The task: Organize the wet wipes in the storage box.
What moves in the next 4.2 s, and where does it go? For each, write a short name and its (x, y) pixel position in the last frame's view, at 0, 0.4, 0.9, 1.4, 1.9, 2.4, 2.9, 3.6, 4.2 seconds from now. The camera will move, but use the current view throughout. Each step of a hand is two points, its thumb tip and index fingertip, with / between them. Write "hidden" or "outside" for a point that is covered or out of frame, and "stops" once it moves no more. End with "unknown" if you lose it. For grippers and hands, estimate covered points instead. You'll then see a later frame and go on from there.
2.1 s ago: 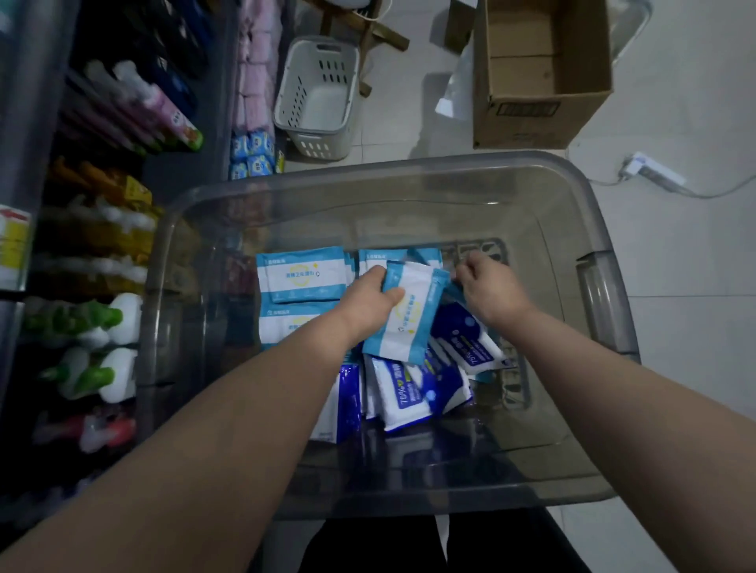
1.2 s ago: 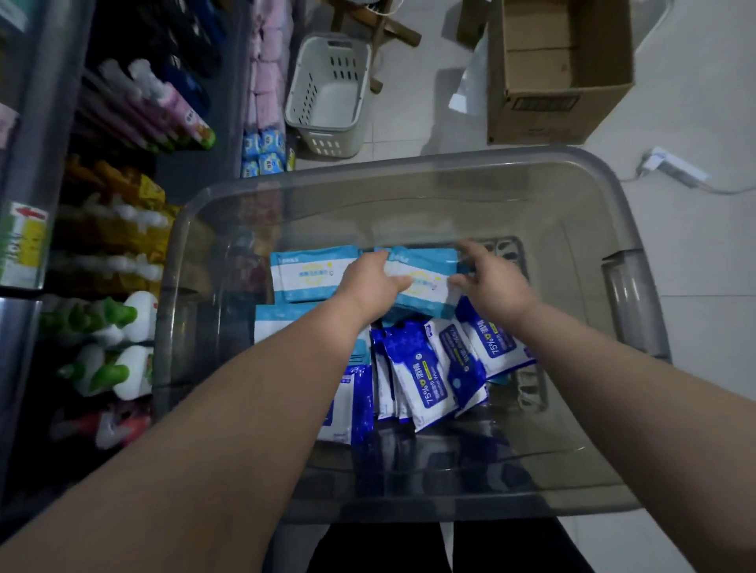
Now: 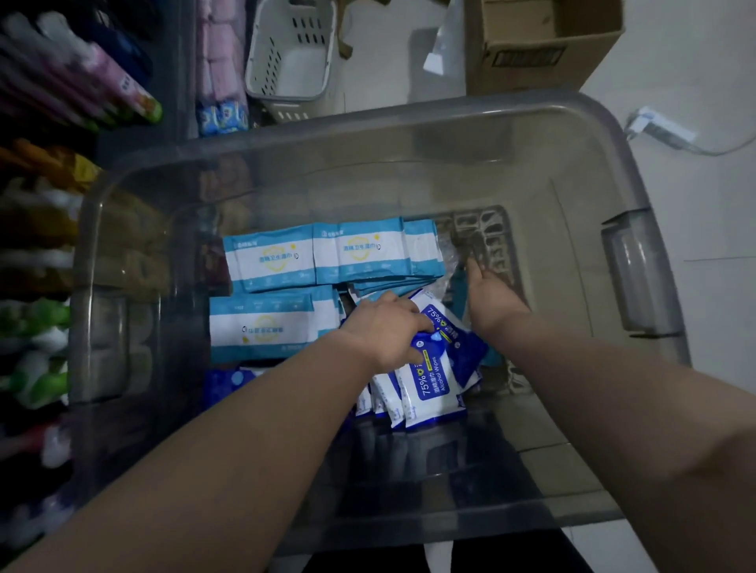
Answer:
teal wet wipes pack: (458, 291) (472, 286) (406, 314) (297, 261) (282, 260) stops
blue alcohol wipes pack: (233, 383) (233, 383) (233, 383) (233, 383) (233, 383) (233, 383) (233, 383) (233, 383) (258, 419)
left hand: (426, 353)/(435, 320) (424, 347)/(431, 311) (392, 322)/(386, 296) (245, 261)/(266, 226) (397, 347)/(387, 332) (419, 347)/(406, 309) (352, 315)/(363, 293) (201, 389)/(221, 350) (216, 371)/(232, 342)
right hand: (481, 306)/(476, 260) (493, 261)/(480, 240) (418, 281)/(409, 263) (380, 299)/(352, 270) (475, 334)/(475, 264) (481, 341)/(465, 278) (446, 325)/(423, 314) (348, 383)/(320, 363) (285, 389)/(298, 356)

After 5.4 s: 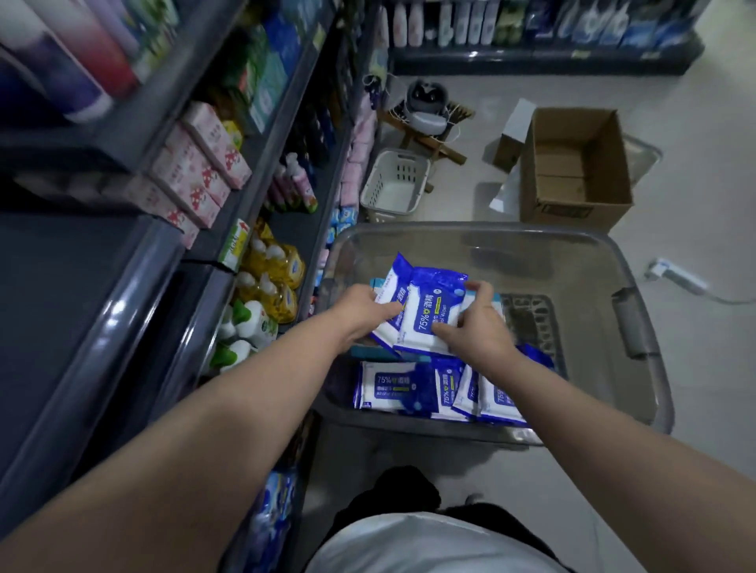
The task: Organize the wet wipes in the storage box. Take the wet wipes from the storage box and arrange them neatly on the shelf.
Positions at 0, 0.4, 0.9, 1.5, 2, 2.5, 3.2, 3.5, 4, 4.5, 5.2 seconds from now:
blue alcohol wipes pack: (399, 298) (311, 344) outside outside outside outside outside stops
blue alcohol wipes pack: (430, 311) (355, 351) outside outside outside outside outside stops
blue alcohol wipes pack: hidden hidden hidden hidden hidden hidden hidden hidden hidden (526, 396) (480, 376)
left hand: (399, 306)/(391, 309) (323, 369)/(308, 354) outside outside outside outside outside (5, 500)/(5, 453) (404, 393)/(397, 358) (403, 354)/(409, 341) (381, 376)/(390, 362)
right hand: (432, 323)/(463, 286) (387, 342)/(360, 316) outside outside outside outside outside (173, 430)/(158, 405) (525, 375)/(508, 352) (537, 354)/(518, 349) (473, 364)/(466, 360)

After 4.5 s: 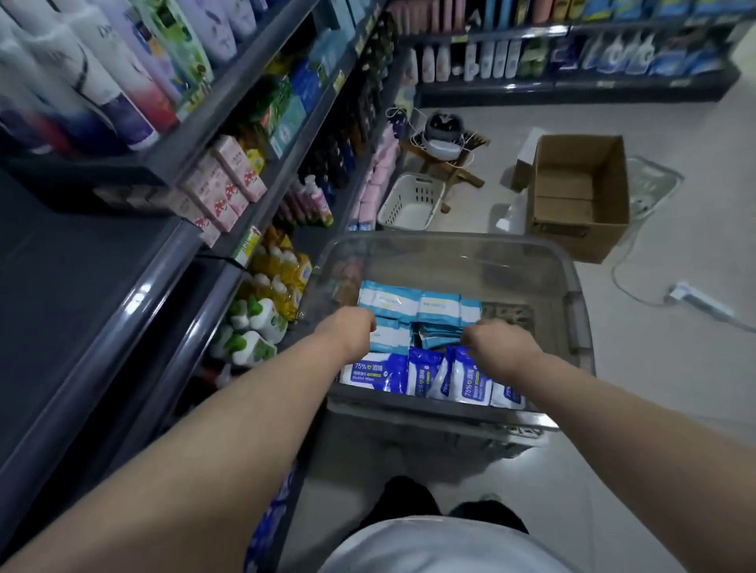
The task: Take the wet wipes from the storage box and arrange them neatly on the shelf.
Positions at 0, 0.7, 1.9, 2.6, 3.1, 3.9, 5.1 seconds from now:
blue alcohol wipes pack: (373, 372) (377, 375) (338, 281) outside outside outside hidden
blue alcohol wipes pack: (468, 378) (442, 366) (387, 318) (55, 381) outside outside hidden
left hand: (364, 335)/(373, 326) (357, 361)/(369, 352) (323, 294)/(331, 264) outside outside outside (367, 315)/(375, 308)
right hand: (478, 342)/(466, 338) (435, 354)/(432, 352) (406, 321)/(390, 298) (99, 344)/(64, 334) outside outside (463, 319)/(451, 306)

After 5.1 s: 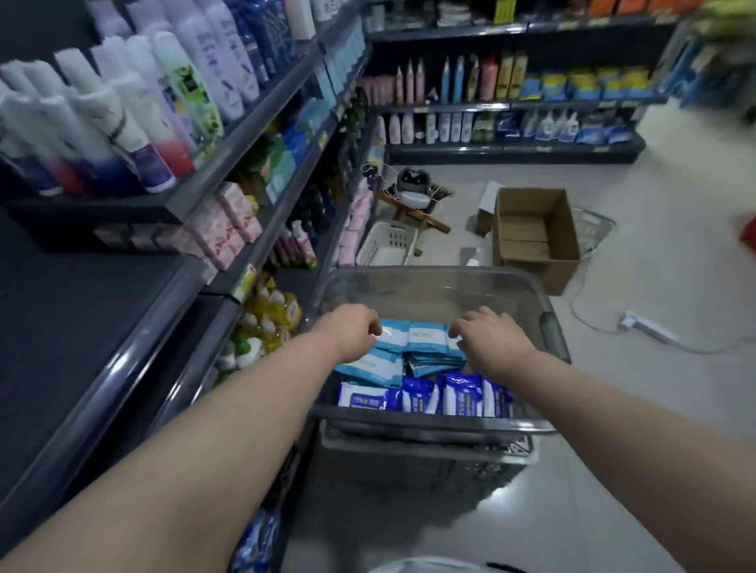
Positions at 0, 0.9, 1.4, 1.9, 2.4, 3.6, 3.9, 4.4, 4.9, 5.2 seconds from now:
blue alcohol wipes pack: (462, 396) (462, 396) (462, 396) (462, 396) (424, 351) outside outside outside outside hidden
blue alcohol wipes pack: (496, 399) (496, 399) (493, 403) (482, 357) (471, 339) (3, 427) outside outside outside outside
left hand: (373, 336)/(379, 330) (408, 369)/(414, 368) (427, 378)/(433, 379) (460, 403)/(443, 400) (415, 352)/(413, 343) outside outside outside outside outside/(1, 338)
right hand: (460, 335)/(448, 326) (504, 379)/(498, 376) (493, 395)/(476, 379) (505, 355)/(492, 343) (493, 340)/(481, 327) (51, 378)/outside outside outside outside (74, 342)/(56, 336)

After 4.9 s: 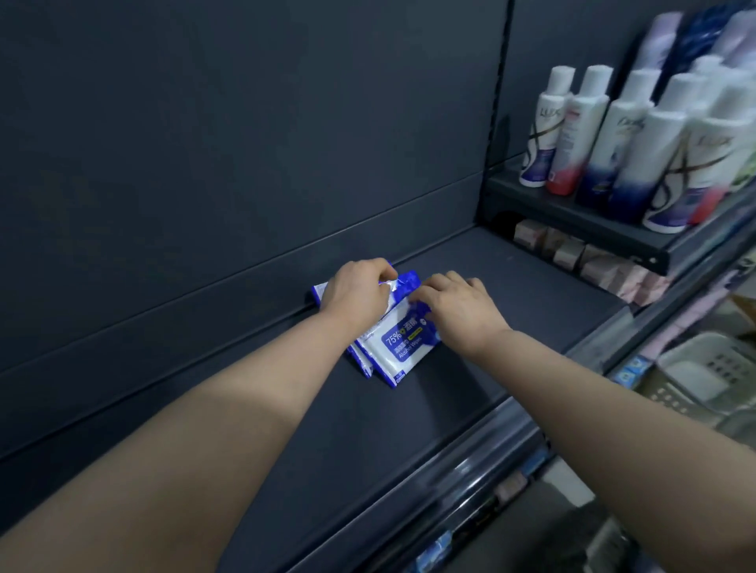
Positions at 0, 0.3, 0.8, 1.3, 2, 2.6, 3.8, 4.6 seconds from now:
blue alcohol wipes pack: (402, 339) (437, 355) stops
left hand: (379, 281)/(391, 272) (469, 308)/(476, 300) outside outside outside outside outside outside
right hand: (429, 309)/(408, 292) (531, 343)/(512, 325) outside outside outside outside outside outside

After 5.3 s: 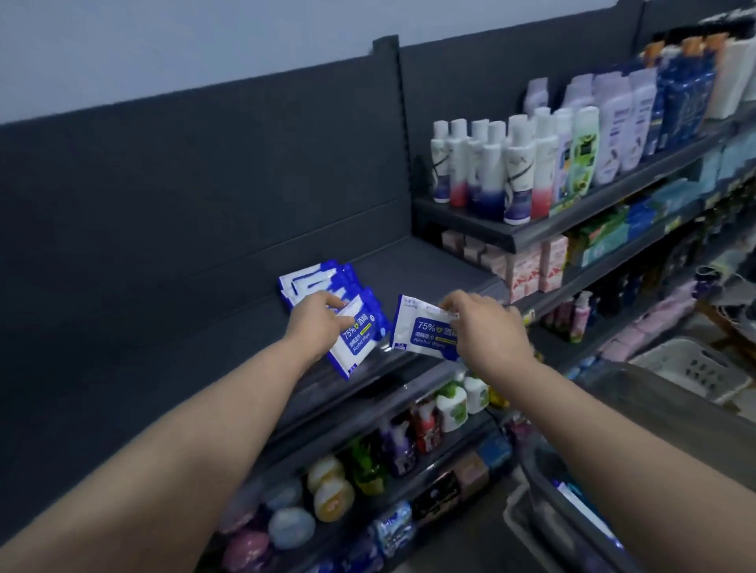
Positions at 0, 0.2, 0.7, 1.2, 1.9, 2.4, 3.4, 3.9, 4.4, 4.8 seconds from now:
blue alcohol wipes pack: (356, 333) (339, 312) (324, 287) (317, 285) (340, 299) hidden hidden hidden hidden hidden
blue alcohol wipes pack: (428, 330) (381, 290) (341, 303) (330, 310) (347, 316) hidden hidden hidden hidden hidden
blue alcohol wipes pack: hidden hidden hidden hidden hidden outside outside outside outside (676, 488)
left hand: (353, 319)/(342, 305) (340, 317)/(334, 300) (323, 301)/(322, 282) (317, 280)/(326, 275) (552, 358)/(563, 359) (696, 510)/(713, 516) (665, 555)/(672, 567) outside (711, 566)/(710, 550) (674, 470)/(670, 453)
right hand: (459, 323)/(446, 300) (416, 286)/(404, 270) (358, 293)/(341, 291) (355, 294)/(345, 288) (652, 429)/(637, 413) outside outside outside outside outside

